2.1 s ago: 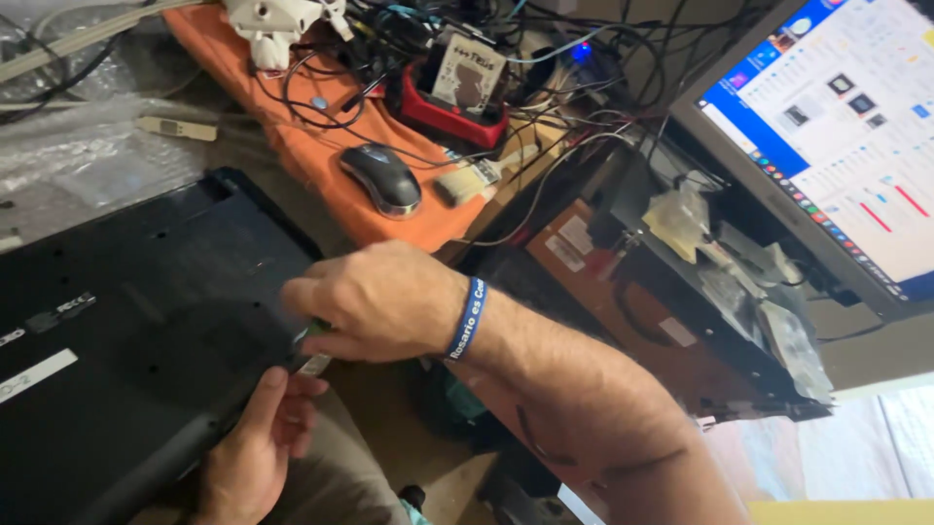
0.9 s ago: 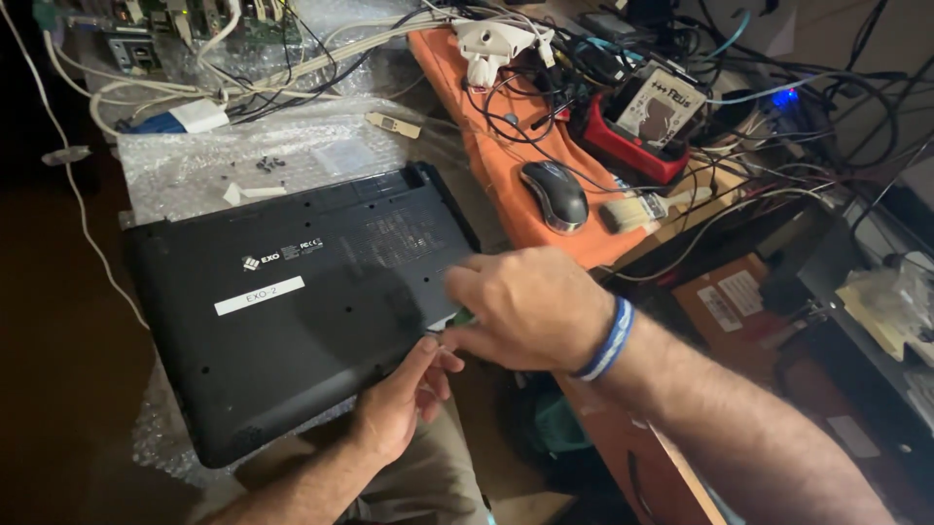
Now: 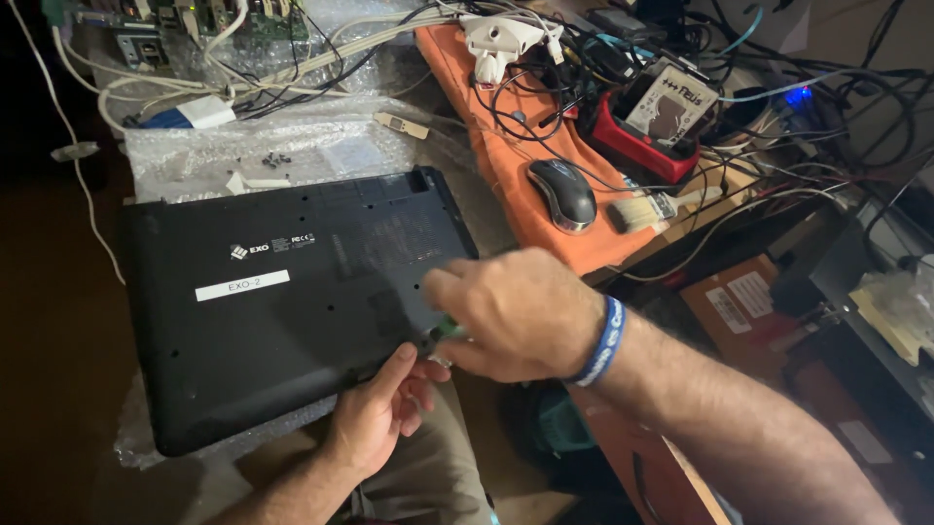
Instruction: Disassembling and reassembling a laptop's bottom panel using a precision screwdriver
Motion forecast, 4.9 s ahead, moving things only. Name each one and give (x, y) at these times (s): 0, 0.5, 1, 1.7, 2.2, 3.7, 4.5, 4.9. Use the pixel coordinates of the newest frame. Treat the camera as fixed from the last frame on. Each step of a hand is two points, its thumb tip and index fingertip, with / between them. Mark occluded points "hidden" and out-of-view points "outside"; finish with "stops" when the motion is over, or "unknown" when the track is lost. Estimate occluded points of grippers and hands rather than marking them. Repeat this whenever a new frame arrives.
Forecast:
black EXO laptop: (295, 302) (294, 302) (293, 300) (310, 303) (315, 278) stops
green and black precision screwdriver: (445, 328) (445, 324) hidden hidden (512, 332) (525, 357) (474, 341) (479, 343)
left hand: (410, 348)/(433, 364) (410, 350)/(433, 362) (410, 348)/(434, 360) (415, 347)/(440, 355) (400, 467)/(399, 469) (303, 117)/(288, 138) (356, 302)/(356, 301) (361, 305)/(360, 307)
right hand: (436, 341)/(458, 306) (431, 342)/(463, 304) (433, 337)/(468, 303) (434, 342)/(465, 310) (500, 350)/(517, 334) (539, 371)/(544, 352) (486, 360)/(497, 340) (491, 365)/(501, 344)

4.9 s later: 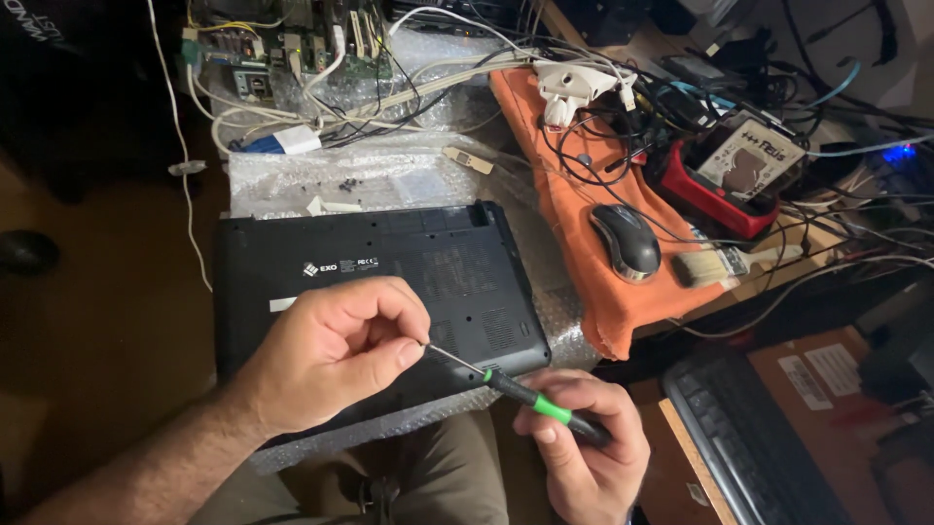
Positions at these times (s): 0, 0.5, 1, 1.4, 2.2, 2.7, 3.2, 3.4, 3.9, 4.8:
black EXO laptop: (379, 312) (379, 312) (379, 312) (379, 312) (379, 312) (379, 312) (379, 312) (379, 312) (361, 314) (354, 323)
green and black precision screwdriver: (531, 398) (533, 403) (540, 403) (559, 422) (671, 413) (623, 392) (616, 380) (612, 362) (591, 340) (586, 336)
tiny black screw: (428, 344) (435, 353) (443, 355) (499, 361) (581, 369) (557, 359) hidden hidden hidden hidden
left hand: (419, 347)/(418, 350) (428, 349)/(429, 350) (436, 355)/(436, 353) (463, 375)/(458, 386) (548, 378)/(544, 298) (506, 454)/(520, 441) (519, 461)/(521, 461) (540, 437)/(545, 428) (540, 371)/(561, 370) (529, 364)/(556, 373)
right hand: (542, 424)/(554, 402) (547, 428)/(557, 406) (553, 425)/(564, 406) (572, 442)/(576, 424) (675, 427)/(687, 418) (619, 400)/(631, 393) (612, 389)/(624, 377) (608, 376)/(612, 351) (593, 355)/(591, 330) (574, 347)/(588, 325)

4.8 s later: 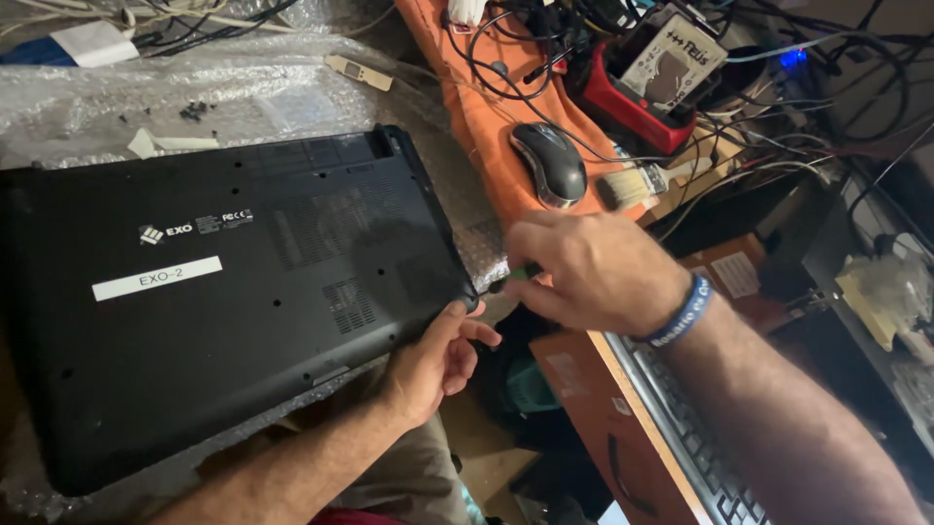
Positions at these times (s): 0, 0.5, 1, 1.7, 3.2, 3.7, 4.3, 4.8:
black EXO laptop: (241, 292) (236, 295) (234, 298) (234, 297) (211, 258) stops
green and black precision screwdriver: (515, 276) (519, 276) (510, 282) (510, 283) hidden hidden (515, 351) (446, 332)
left hand: (456, 306)/(485, 310) (460, 306)/(485, 315) (463, 306)/(486, 315) (459, 305)/(490, 311) (228, 124)/(233, 129) (230, 150)/(232, 150) (174, 93)/(186, 101) (189, 242)/(185, 201)

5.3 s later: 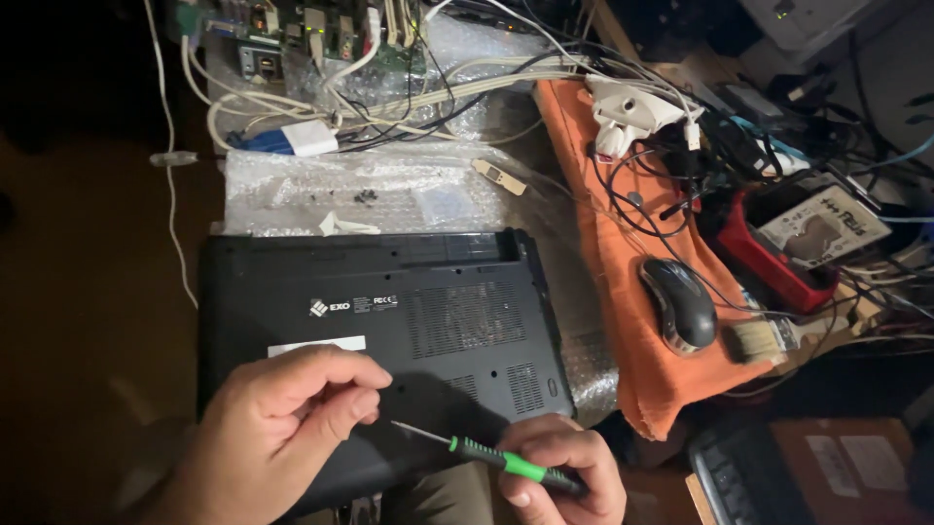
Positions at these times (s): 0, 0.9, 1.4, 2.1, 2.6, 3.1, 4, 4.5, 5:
green and black precision screwdriver: (502, 459) (484, 456) (502, 461) (510, 467) (528, 464) (530, 466) (618, 279) (587, 232) (580, 232)
tiny black screw: hidden hidden (394, 423) (404, 430) (420, 426) (421, 427) (502, 284) (531, 234) (525, 236)
left hand: (368, 397)/(383, 384) (375, 423)/(386, 398) (384, 426)/(398, 383) (398, 435)/(414, 387) (411, 426)/(427, 385) (413, 427)/(429, 385) (342, 411)/(342, 289) (291, 413)/(300, 320) (291, 411)/(300, 316)
right hand: (509, 482)/(530, 456) (487, 481)/(510, 454) (510, 485)/(531, 465) (519, 495)/(534, 468) (538, 488)/(551, 465) (538, 491)/(553, 468) (619, 294)/(638, 280) (589, 244)/(604, 228) (581, 241)/(592, 224)

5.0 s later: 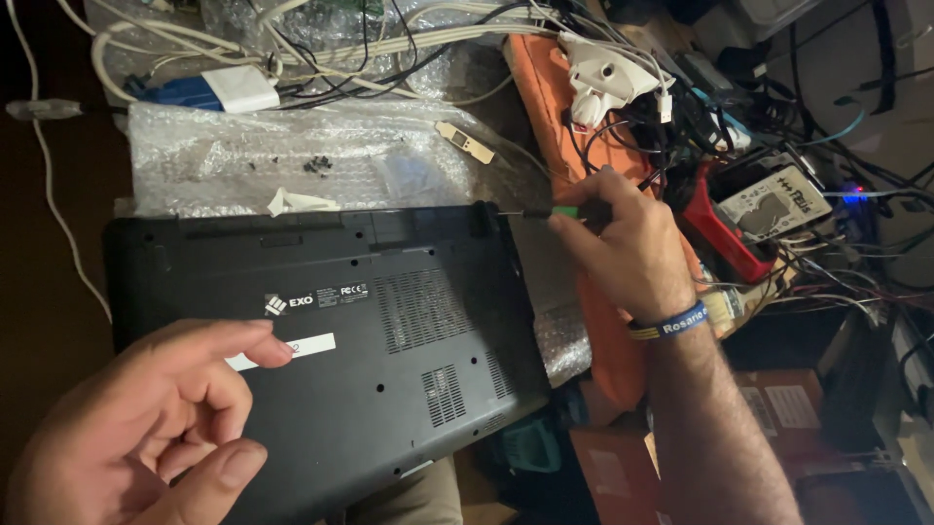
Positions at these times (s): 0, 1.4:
green and black precision screwdriver: (558, 211) (531, 176)
left hand: (259, 446)/(259, 330) (88, 489)/(95, 413)
right hand: (559, 221)/(570, 203) (531, 185)/(561, 181)

